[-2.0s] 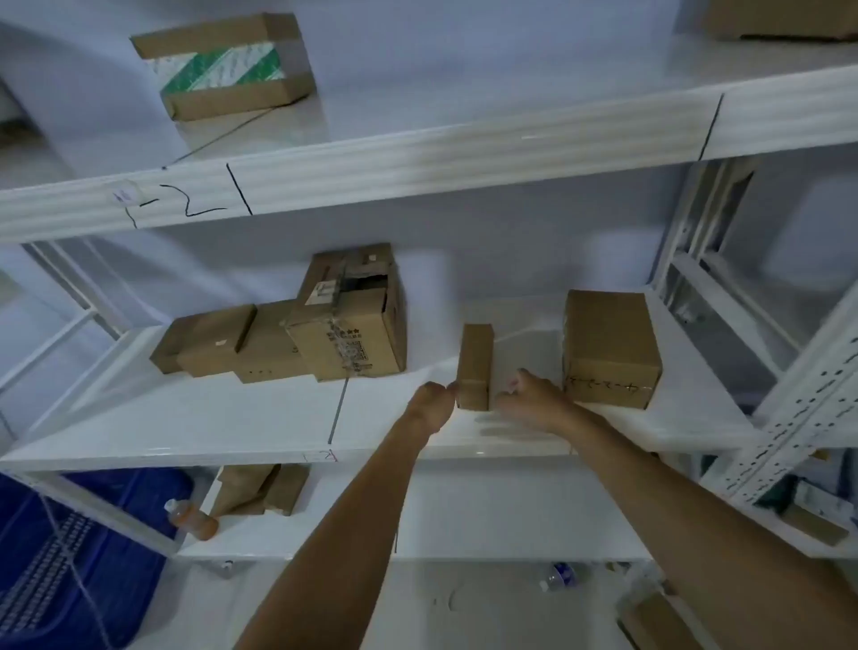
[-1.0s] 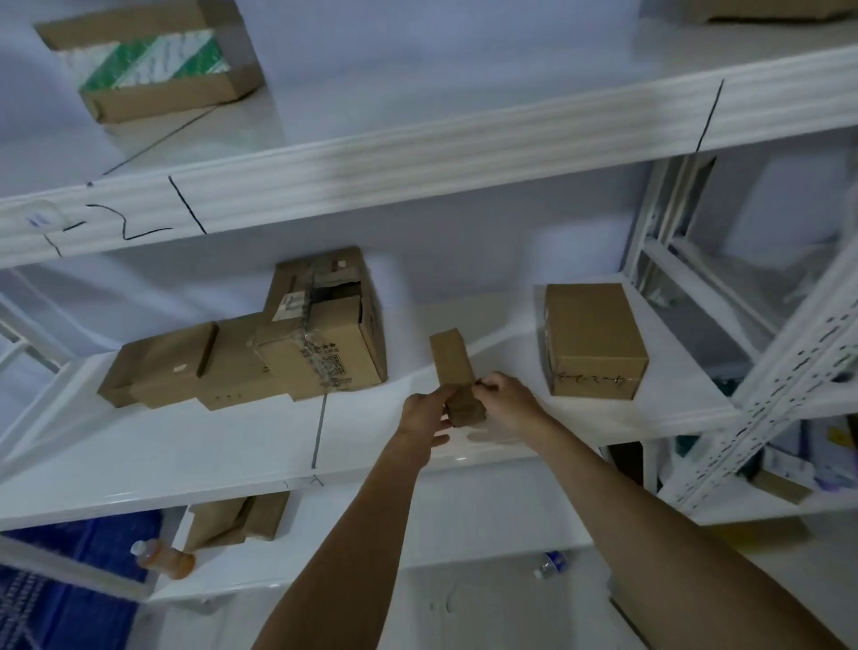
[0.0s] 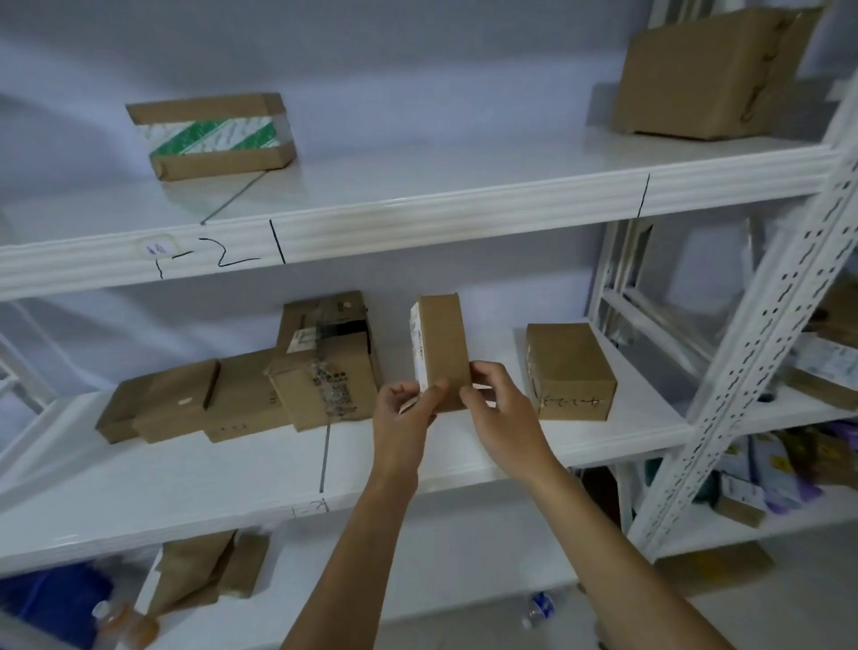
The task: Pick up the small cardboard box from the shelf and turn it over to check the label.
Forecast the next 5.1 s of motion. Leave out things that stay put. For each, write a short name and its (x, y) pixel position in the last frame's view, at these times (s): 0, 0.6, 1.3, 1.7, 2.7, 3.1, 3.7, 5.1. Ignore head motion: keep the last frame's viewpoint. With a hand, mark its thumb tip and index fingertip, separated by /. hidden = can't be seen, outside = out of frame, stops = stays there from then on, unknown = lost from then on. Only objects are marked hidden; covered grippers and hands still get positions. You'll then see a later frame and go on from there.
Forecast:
small narrow cardboard box: (441, 350) (475, 346) (511, 349) (504, 352) (502, 341) (501, 344) (514, 346) (519, 354)
left hand: (442, 383)/(424, 393) (454, 388)/(436, 383) (486, 392)/(485, 379) (509, 405)/(478, 387) (476, 398)/(499, 388) (482, 395)/(492, 384) (495, 398)/(481, 364) (507, 408)/(485, 366)
right hand: (464, 382)/(463, 365) (499, 353)/(497, 343) (518, 371)/(508, 359) (526, 374)/(500, 367) (501, 380)/(532, 362) (505, 377)/(523, 366) (552, 356)/(523, 354) (555, 368)/(524, 370)

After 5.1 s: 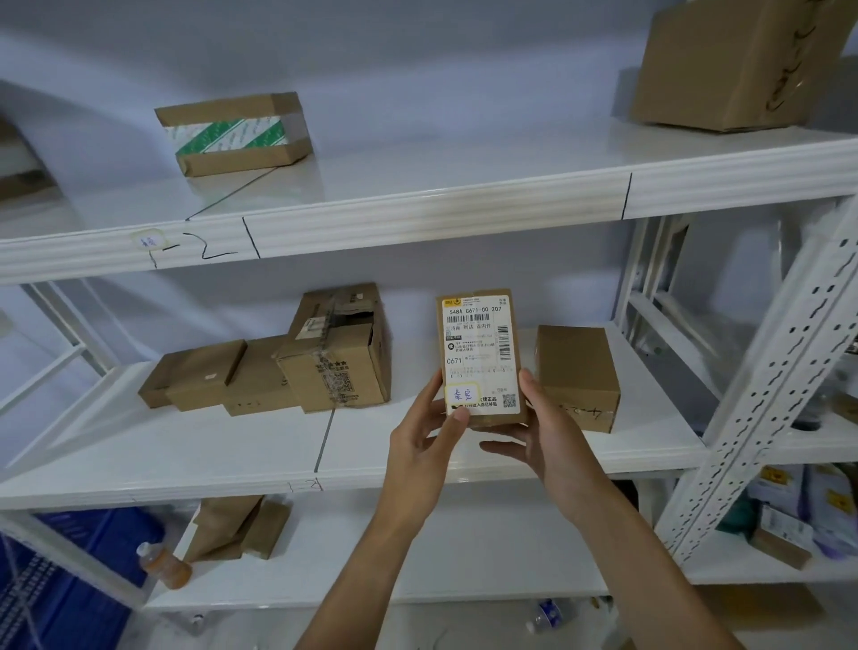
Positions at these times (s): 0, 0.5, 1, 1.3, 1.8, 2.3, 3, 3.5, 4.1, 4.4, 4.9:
small narrow cardboard box: (480, 357) (451, 366) (359, 392) (198, 413) outside outside outside outside outside outside outside
left hand: (463, 410)/(448, 366) (443, 428)/(423, 388) (338, 471)/(324, 419) (143, 520)/(131, 456) outside outside outside outside outside outside outside
right hand: (519, 373)/(488, 373) (492, 378)/(468, 378) (405, 397)/(385, 379) (237, 423)/(212, 401) outside outside outside outside outside outside outside

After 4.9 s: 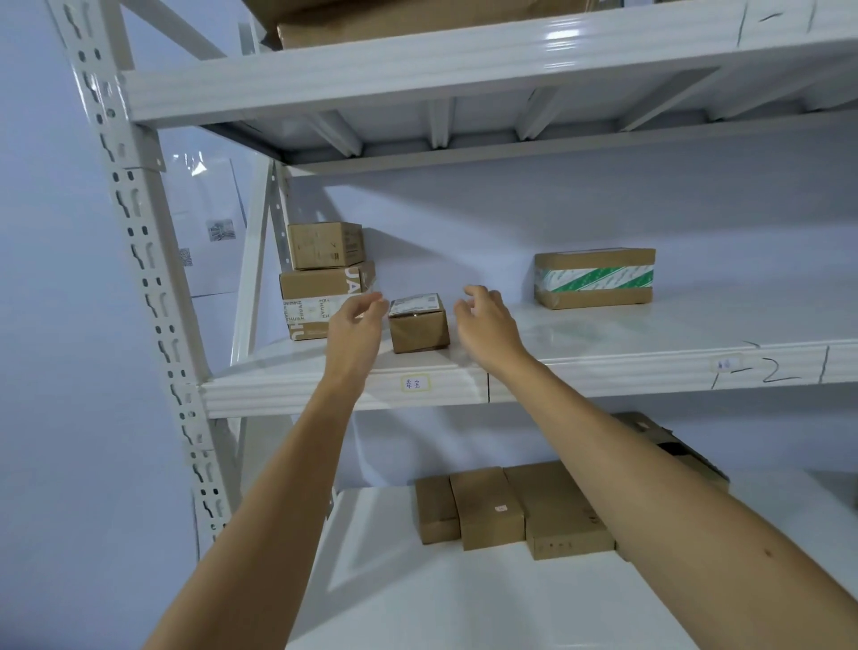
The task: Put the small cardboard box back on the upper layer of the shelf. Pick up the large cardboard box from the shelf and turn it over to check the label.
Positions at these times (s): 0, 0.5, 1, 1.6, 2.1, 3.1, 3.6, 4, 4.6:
left hand: (385, 303)/(390, 301) (464, 367)/(468, 356) (652, 475)/(677, 482) outside outside outside outside outside outside
right hand: (461, 301)/(464, 290) (534, 360)/(539, 332) (797, 451)/(765, 451) outside outside outside outside outside outside

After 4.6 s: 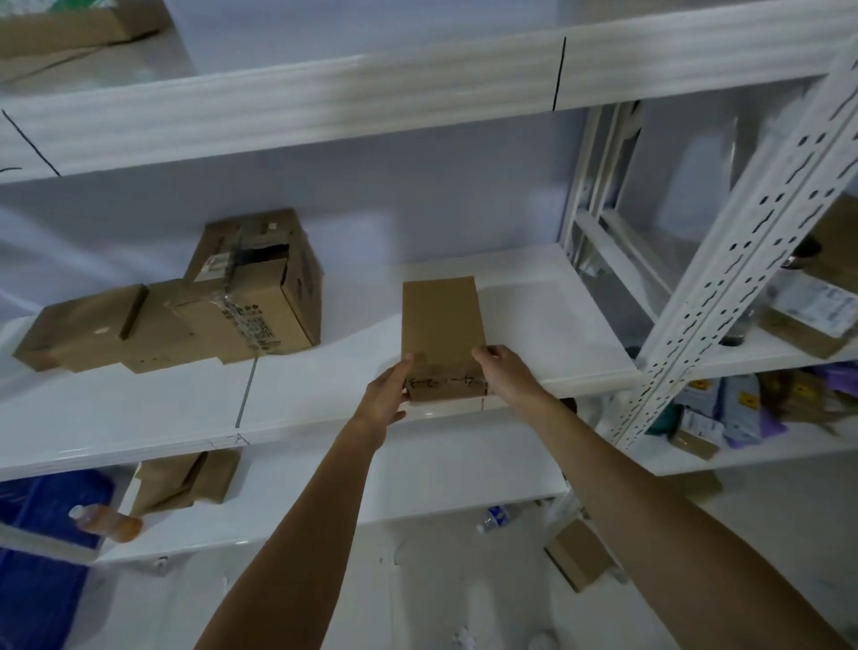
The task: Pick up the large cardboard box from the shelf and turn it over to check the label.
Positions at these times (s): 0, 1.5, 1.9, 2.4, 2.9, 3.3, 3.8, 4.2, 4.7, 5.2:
large cardboard box with shipping label: (444, 338) (446, 307) (454, 318) (455, 310) (417, 299) (438, 313) (430, 324) (428, 319) (434, 308) (436, 308)
left hand: (412, 355)/(414, 367) (459, 369)/(401, 340) (474, 382)/(389, 342) (421, 354)/(423, 360) (443, 361)/(351, 340) (459, 384)/(375, 337) (395, 347)/(401, 357) (387, 346)/(396, 353) (417, 353)/(390, 333) (424, 363)/(394, 331)
right hand: (475, 347)/(478, 354) (428, 347)/(480, 323) (448, 338)/(490, 324) (474, 322)/(468, 326) (443, 337)/(464, 322) (443, 350)/(474, 339) (465, 344)/(460, 348) (459, 353)/(458, 346) (476, 371)/(456, 341) (483, 373)/(459, 331)

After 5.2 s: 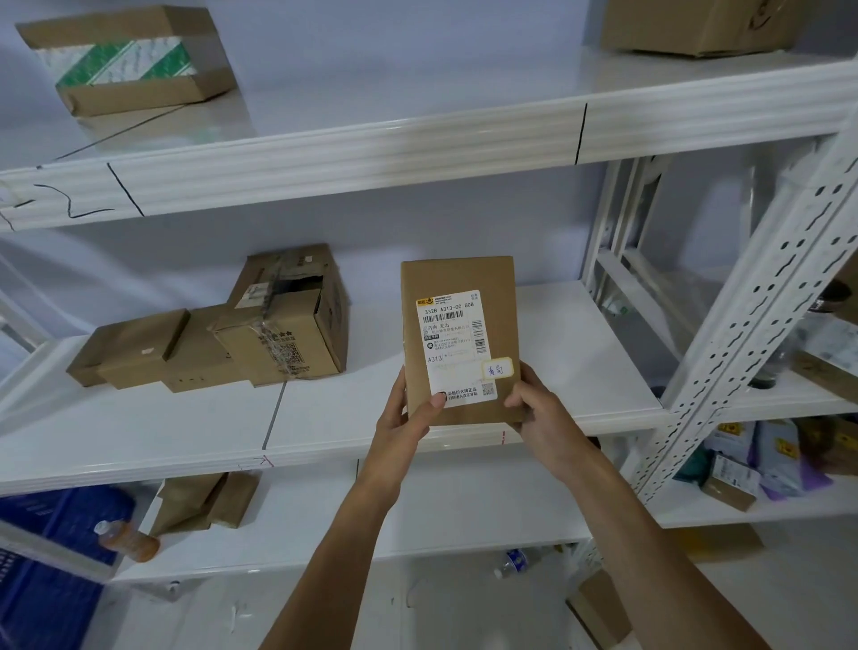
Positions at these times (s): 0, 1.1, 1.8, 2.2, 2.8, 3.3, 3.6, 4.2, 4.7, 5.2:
large cardboard box with shipping label: (461, 340) (461, 350) (436, 338) (438, 340) (467, 332) (488, 324) (487, 325) (449, 344) (398, 347) (287, 344)
left hand: (449, 393)/(421, 361) (500, 430)/(406, 388) (390, 391)/(424, 378) (392, 392)/(428, 380) (415, 379)/(431, 363) (439, 381)/(431, 355) (439, 376)/(430, 355) (398, 379)/(415, 373) (326, 391)/(354, 370) (193, 425)/(237, 396)
right hand: (505, 406)/(483, 363) (522, 380)/(488, 370) (467, 373)/(496, 331) (458, 384)/(492, 335) (524, 374)/(511, 345) (548, 383)/(531, 347) (549, 384)/(531, 348) (501, 392)/(487, 358) (451, 401)/(449, 362) (356, 424)/(351, 362)

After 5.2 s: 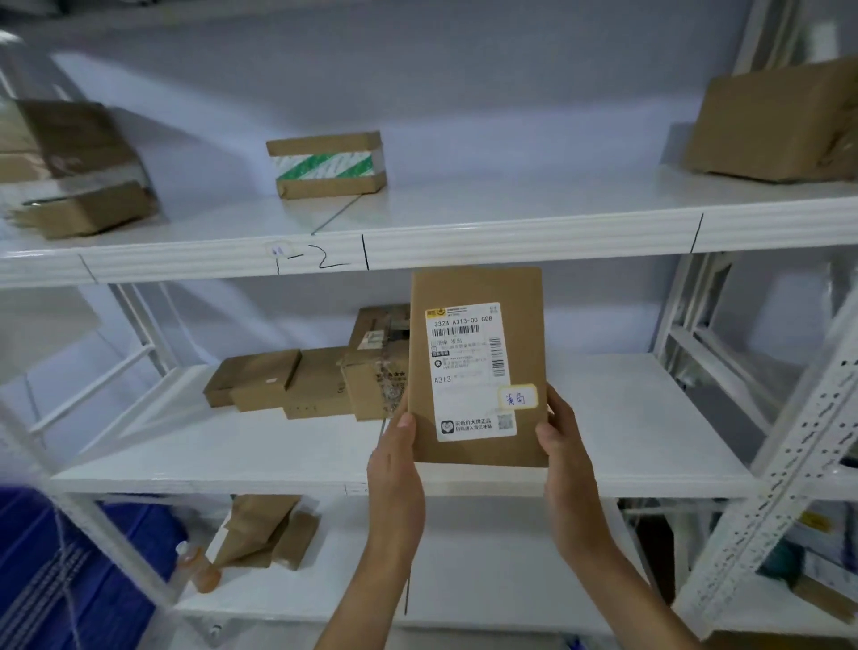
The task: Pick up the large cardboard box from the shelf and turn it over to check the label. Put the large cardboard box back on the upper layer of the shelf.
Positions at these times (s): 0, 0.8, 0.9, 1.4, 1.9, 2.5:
large cardboard box with shipping label: (479, 366) (285, 222) (242, 184) (186, 131) (256, 176) (278, 176)
left hand: (403, 421)/(425, 405) (199, 293)/(232, 271) (178, 266)/(212, 242) (145, 149)/(190, 152) (213, 136)/(247, 165) (234, 162)/(244, 158)
right hand: (539, 427)/(527, 383) (371, 293)/(356, 253) (315, 254)/(308, 209) (236, 135)/(213, 131) (282, 143)/(300, 145) (297, 157)/(318, 151)

